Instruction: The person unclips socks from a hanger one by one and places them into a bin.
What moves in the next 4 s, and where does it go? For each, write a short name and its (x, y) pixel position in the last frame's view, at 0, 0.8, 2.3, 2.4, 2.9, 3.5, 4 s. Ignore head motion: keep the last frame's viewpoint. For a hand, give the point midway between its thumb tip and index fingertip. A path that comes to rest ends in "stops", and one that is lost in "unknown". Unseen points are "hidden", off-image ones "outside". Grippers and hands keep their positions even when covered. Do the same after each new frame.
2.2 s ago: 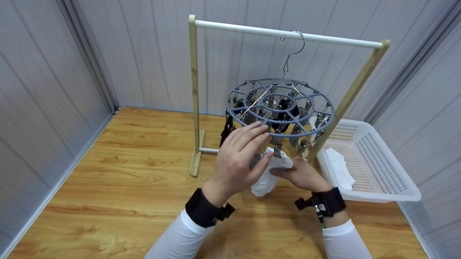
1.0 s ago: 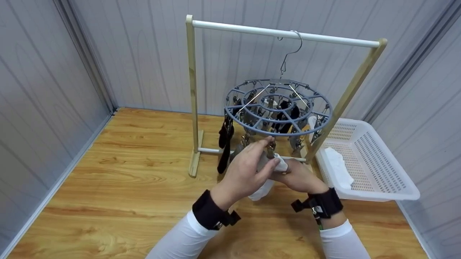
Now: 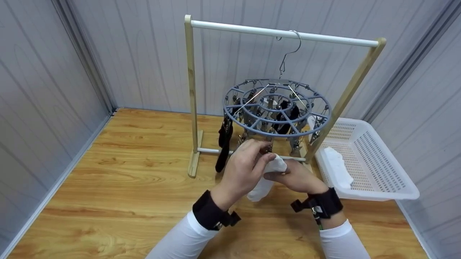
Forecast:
white sock: (267, 178) (265, 179) (268, 183) (268, 183) (269, 183) (271, 180) (294, 173)
left hand: (271, 149) (268, 151) (267, 150) (266, 149) (266, 144) (252, 131) (252, 131)
right hand: (262, 170) (260, 170) (266, 176) (267, 176) (265, 176) (269, 171) (294, 163)

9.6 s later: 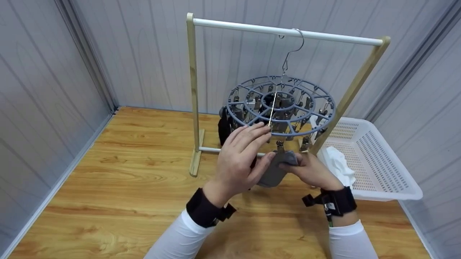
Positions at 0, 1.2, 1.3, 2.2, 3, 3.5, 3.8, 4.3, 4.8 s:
gray sock: (275, 169) (273, 174) (272, 174) (269, 176) (269, 177) (272, 174) (274, 173) stops
left hand: (270, 142) (271, 144) (270, 144) (270, 150) (268, 150) (268, 149) (268, 149) (268, 145) (261, 138)
right hand: (276, 164) (268, 166) (268, 167) (266, 168) (266, 169) (273, 169) (276, 168) stops

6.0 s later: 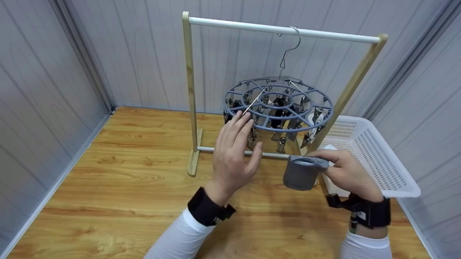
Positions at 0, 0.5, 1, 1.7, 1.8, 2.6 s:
gray sock: (302, 173) (335, 156) (354, 156) (342, 165) (340, 164) (332, 163)
right hand: (305, 160) (344, 142) (361, 143) (343, 156) (341, 154) (342, 143)

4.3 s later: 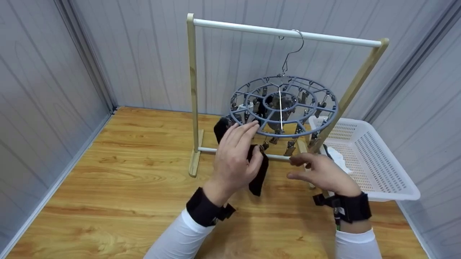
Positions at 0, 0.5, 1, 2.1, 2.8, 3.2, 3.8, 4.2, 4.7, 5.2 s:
black sock: (259, 172) (259, 172) (270, 171) (271, 177) stops
left hand: (255, 135) (260, 137) (259, 136) (270, 147) stops
right hand: (285, 166) (267, 173) (266, 174) (266, 174) (264, 176) (263, 178) (264, 178) (262, 177) (262, 178) (267, 177)

